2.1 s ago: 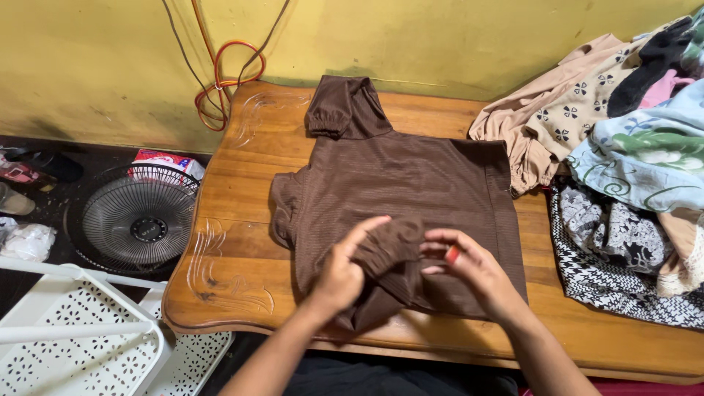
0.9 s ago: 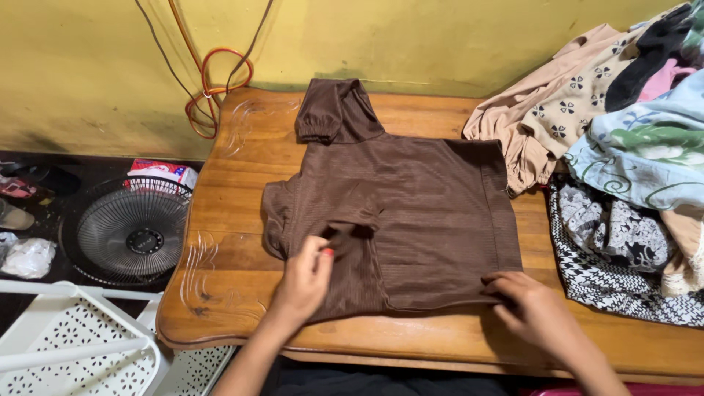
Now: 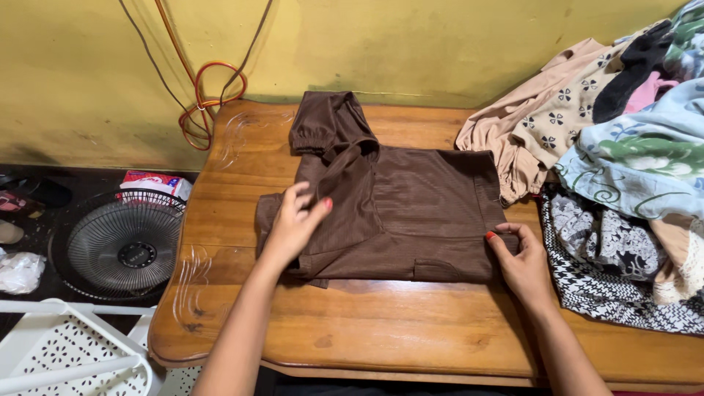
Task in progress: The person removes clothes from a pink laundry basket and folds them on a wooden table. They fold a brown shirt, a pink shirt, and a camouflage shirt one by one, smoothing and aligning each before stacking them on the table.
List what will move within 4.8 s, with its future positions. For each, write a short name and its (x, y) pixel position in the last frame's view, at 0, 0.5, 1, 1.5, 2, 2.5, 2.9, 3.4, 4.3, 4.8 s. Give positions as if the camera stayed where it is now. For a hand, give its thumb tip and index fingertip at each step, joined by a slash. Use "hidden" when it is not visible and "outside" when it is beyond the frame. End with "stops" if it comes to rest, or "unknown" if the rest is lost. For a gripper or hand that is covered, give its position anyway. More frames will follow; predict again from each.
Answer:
brown button shirt: (391, 211) (383, 215) (371, 220) (369, 213) (380, 211) (377, 211) (381, 209) (378, 229) (377, 238) (363, 255)
left hand: (327, 204)/(308, 186) (305, 254)/(287, 234) (303, 252)/(294, 247) (296, 255)/(291, 250) (291, 256)/(294, 249) (315, 239)/(314, 218) (363, 252)/(350, 214) (343, 226)/(331, 196) (298, 250)/(290, 228) outside
right hand: (491, 237)/(497, 230) (482, 233)/(503, 226) (378, 169)/(390, 150) (433, 132)/(434, 124) (483, 241)/(481, 225) (437, 232)/(442, 199) (406, 237)/(412, 204) (426, 220)/(431, 202) (472, 208)/(470, 202) (472, 231)/(474, 221)

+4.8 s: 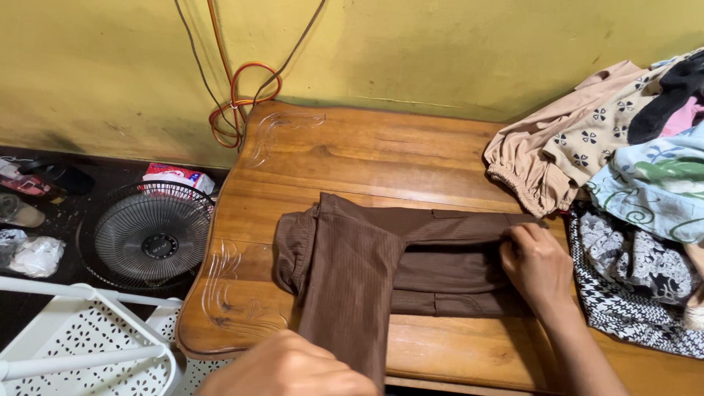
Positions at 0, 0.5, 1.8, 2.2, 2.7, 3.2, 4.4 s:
brown button shirt: (401, 259) (401, 260) (380, 243) (398, 260) (397, 255) (411, 259) (411, 255)
left hand: outside/(360, 395) (330, 238)/(318, 238) (354, 238)/(362, 222) (357, 237)/(366, 223) (348, 235)/(352, 228) (352, 233)/(334, 230) (386, 256)/(351, 209)
right hand: (505, 243)/(508, 233) (504, 251)/(506, 239) (391, 291)/(390, 262) outside (434, 334)/(425, 308) (514, 240)/(514, 237) (438, 244)/(448, 211)

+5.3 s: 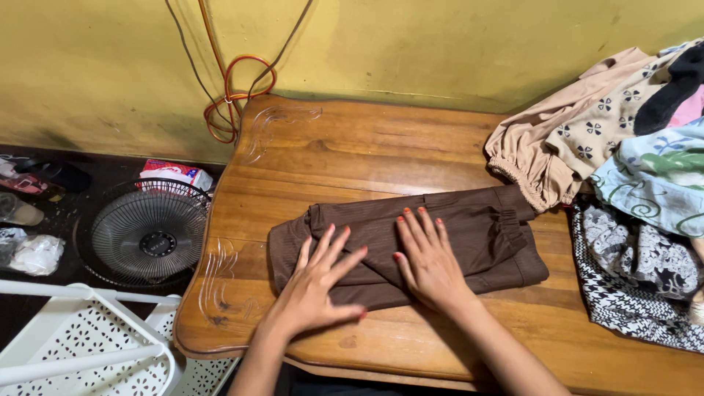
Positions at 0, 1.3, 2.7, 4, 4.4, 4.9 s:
brown button shirt: (385, 253) (411, 253) (460, 254) (433, 238) (430, 245) (431, 254)
left hand: (360, 306)/(360, 246) (281, 264)/(323, 227) (447, 236)/(423, 194) (431, 272)/(402, 237) (416, 260)/(387, 249) (410, 182)/(403, 179)
right hand: (394, 257)/(400, 218) (361, 267)/(330, 242) (552, 239)/(496, 211) (435, 242)/(441, 214) (441, 247)/(449, 218) (472, 188)/(471, 194)

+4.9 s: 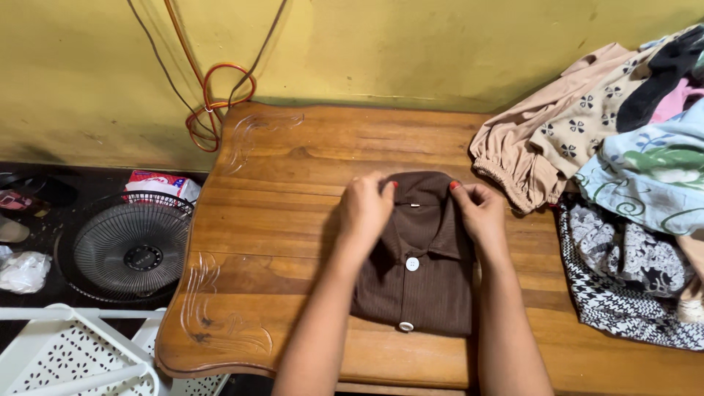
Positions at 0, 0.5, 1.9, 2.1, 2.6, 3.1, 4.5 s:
brown button shirt: (416, 255) (416, 262) (413, 257) (414, 255) (408, 248) (330, 211) (266, 127)
left hand: (392, 184)/(385, 181) (372, 202)/(371, 193) (368, 228)/(356, 195) (392, 245)/(374, 211) (403, 277)/(399, 235) (326, 235)/(316, 198) (274, 161)/(266, 131)
right hand: (454, 187)/(454, 193) (462, 191)/(458, 190) (473, 210)/(481, 194) (450, 225)/(466, 198) (410, 264)/(425, 226) (332, 226)/(338, 190) (282, 164)/(286, 132)

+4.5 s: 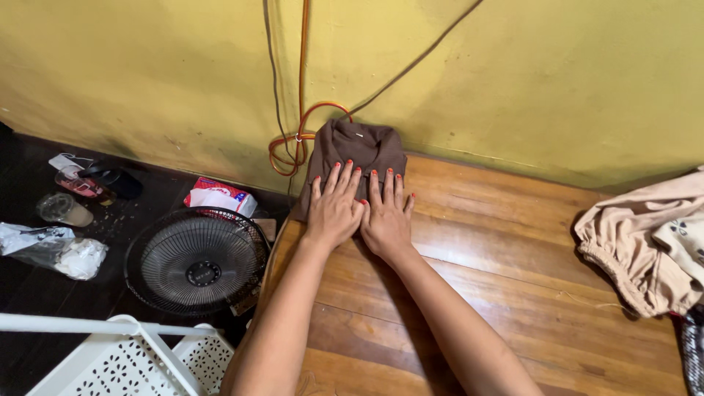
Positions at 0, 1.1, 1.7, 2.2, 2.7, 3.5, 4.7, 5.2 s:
brown button shirt: (356, 165) (354, 181) stops
left hand: (359, 202)/(356, 169) (543, 331)/(542, 292) (542, 326)/(539, 290) (542, 325)/(540, 288) (553, 324)/(548, 283) outside outside outside
right hand: (365, 205)/(375, 173) outside outside unknown

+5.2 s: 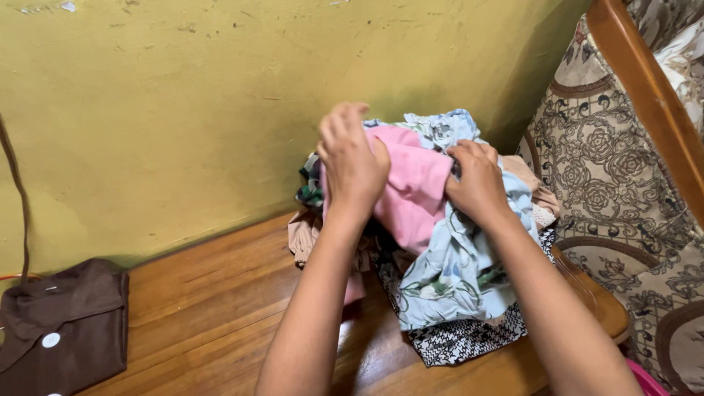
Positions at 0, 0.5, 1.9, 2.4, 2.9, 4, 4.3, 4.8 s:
pink heart-print shirt: (407, 185) (382, 171) (130, 215) (227, 360) (254, 355) outside outside outside
light blue floral cloth: (462, 242) (455, 242) (349, 327) stops
left hand: (378, 140)/(368, 115) (360, 149)/(365, 122) outside outside/(246, 388) (209, 394)/(207, 388) (116, 340)/(108, 331) (135, 351)/(111, 323) outside/(194, 384)
right hand: (444, 169)/(449, 150) (414, 199)/(429, 156) (223, 172)/(216, 169) (357, 223)/(354, 209) (316, 299)/(310, 284) (337, 286)/(332, 282) (293, 287)/(292, 266) (285, 376)/(281, 330)

